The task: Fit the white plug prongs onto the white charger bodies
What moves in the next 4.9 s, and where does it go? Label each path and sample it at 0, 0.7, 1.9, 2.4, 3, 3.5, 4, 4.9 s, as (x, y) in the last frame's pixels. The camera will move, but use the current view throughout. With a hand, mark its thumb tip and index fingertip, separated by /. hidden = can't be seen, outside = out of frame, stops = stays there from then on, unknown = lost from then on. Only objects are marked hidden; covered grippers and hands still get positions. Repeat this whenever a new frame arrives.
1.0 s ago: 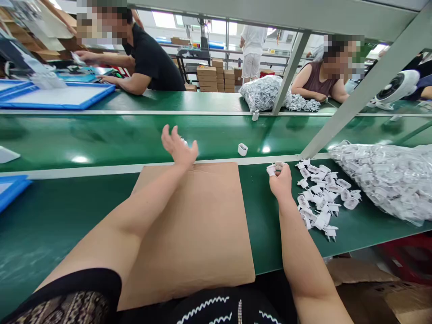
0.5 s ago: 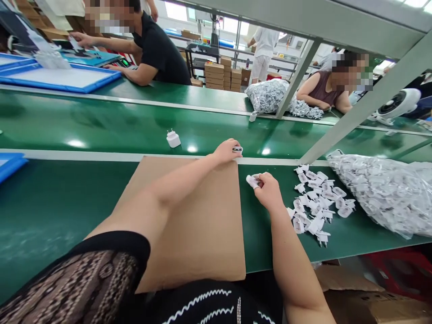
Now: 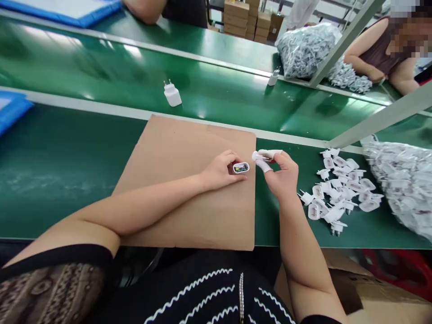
white charger body: (240, 167) (233, 168) hidden hidden (228, 166) (233, 167) (229, 167) (236, 165)
white plug prong cap: (257, 157) (229, 162) (219, 165) (212, 166) (212, 166) (215, 162) (221, 162) (238, 160)
right hand: (260, 158)/(257, 154) (247, 170)/(238, 168) (252, 165)/(246, 167) (240, 164)/(237, 163) (242, 163)/(238, 160) (243, 158)/(244, 153) (243, 165)/(244, 169) (268, 170)/(283, 149)

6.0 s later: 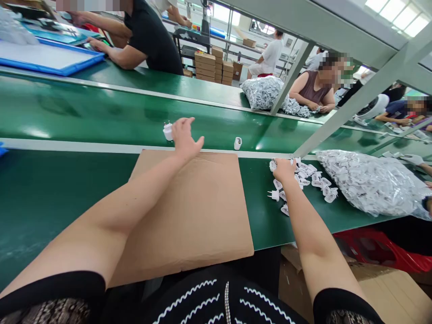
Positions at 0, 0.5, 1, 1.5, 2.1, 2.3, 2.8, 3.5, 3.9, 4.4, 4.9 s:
white charger body: (238, 143) (228, 142) (214, 179) (210, 182) (204, 184) (204, 184) (203, 184) (210, 185) (211, 185) (210, 185) (204, 188)
white plug prong cap: (273, 166) (253, 168) (240, 178) (223, 177) (211, 181) (212, 181) (214, 181) (227, 175) (232, 178) (222, 180) (212, 186)
left hand: (203, 138)/(194, 120) (235, 147)/(229, 142) (216, 184)/(221, 177) (220, 189)/(220, 184) (219, 188)/(218, 187) (219, 188)/(217, 187) (219, 188)/(217, 187) (219, 192)/(219, 188) stops
right hand: (275, 169)/(271, 161) (257, 173)/(253, 165) (241, 180)/(233, 172) (224, 177)/(224, 172) (217, 180)/(211, 178) (220, 179)/(211, 179) (216, 181)/(214, 177) (224, 173)/(230, 170) (227, 175)/(231, 165) (224, 180)/(222, 176) (221, 184)/(216, 186)

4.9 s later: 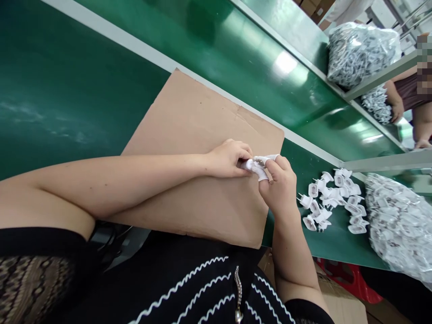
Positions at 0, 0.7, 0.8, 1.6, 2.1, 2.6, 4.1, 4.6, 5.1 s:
white charger body: (244, 165) (247, 167) (245, 166) (259, 172) (251, 178) (248, 196) outside hidden hidden
white plug prong cap: (251, 165) (254, 166) (252, 166) (258, 186) (244, 194) (248, 179) hidden hidden hidden
left hand: (252, 173)/(251, 170) (252, 174)/(249, 169) (253, 172)/(253, 168) (255, 181)/(275, 162) (263, 183)/(280, 164) (268, 177)/(274, 193) (233, 47)/(230, 43) (232, 51)/(212, 1) (275, 157)/(274, 137)
right hand: (262, 167)/(255, 167) (264, 167)/(258, 169) (260, 166)/(259, 158) (267, 178)/(274, 164) (258, 185)/(256, 181) (258, 193)/(259, 183) (259, 164)/(257, 155) (260, 163)/(257, 153) (284, 160)/(283, 149)

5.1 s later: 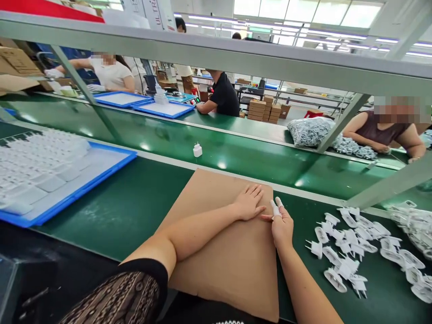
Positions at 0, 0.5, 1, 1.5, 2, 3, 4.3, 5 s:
white charger body: hidden hidden (359, 194) (359, 194) (359, 194) (359, 194) (260, 207) (245, 212)
white plug prong cap: hidden hidden hidden hidden hidden (276, 214) (274, 209) (250, 211)
left hand: (266, 207)/(263, 192) (267, 200)/(263, 186) (251, 187)/(245, 175) (251, 192)/(246, 177) (252, 192)/(247, 178) (254, 192)/(247, 176) (257, 213)/(258, 206) (259, 224)/(254, 220)
right hand: (272, 207)/(273, 199) (266, 208)/(267, 198) (264, 210)/(266, 199) (264, 213)/(265, 201) (314, 219)/(325, 213) (278, 215)/(271, 210) (272, 207)/(274, 202) (257, 212)/(254, 207)

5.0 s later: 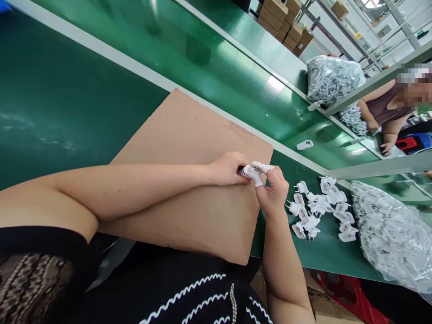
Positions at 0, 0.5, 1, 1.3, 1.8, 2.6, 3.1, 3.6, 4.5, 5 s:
white charger body: (243, 171) (242, 172) (282, 192) (259, 113) (141, 35) stops
white plug prong cap: (249, 170) (247, 171) (292, 193) (264, 109) (133, 7) stops
white charger body: (305, 145) (305, 145) (305, 145) (305, 145) (305, 145) (245, 170) (246, 171) (243, 170) (241, 162) (233, 105)
white plug prong cap: hidden hidden hidden hidden (287, 175) (276, 172) (255, 171) (251, 170) (254, 169) (240, 102)
left hand: (251, 182)/(246, 177) (250, 182)/(246, 177) (253, 180)/(247, 175) (246, 120)/(243, 114) (269, 128)/(270, 102) (253, 183)/(255, 170) (253, 181)/(251, 174) (253, 180)/(250, 175) (255, 181)/(251, 176) (239, 113)/(238, 101)
right hand: (255, 171)/(251, 165) (254, 173)/(248, 170) (260, 173)/(265, 156) (302, 183)/(305, 173) (290, 174)/(285, 169) (278, 172)/(279, 163) (260, 174)/(262, 166) (258, 173)/(252, 168) (256, 172)/(259, 161) (255, 166)/(259, 157)

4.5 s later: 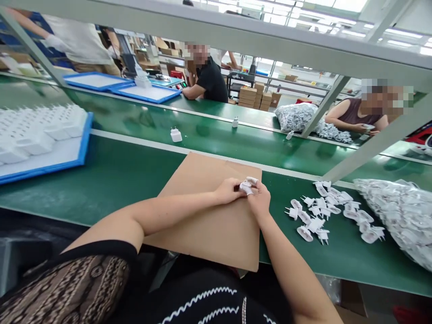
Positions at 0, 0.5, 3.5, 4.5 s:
white charger body: (240, 187) (228, 150) hidden (169, 127)
white plug prong cap: (245, 185) (232, 147) hidden (167, 122)
left hand: (249, 194)/(246, 193) (230, 154)/(227, 147) (248, 189)/(265, 190) (259, 186)/(263, 184)
right hand: (246, 186)/(247, 179) (245, 183)/(249, 178) (244, 204)/(242, 192) (250, 195)/(248, 183)

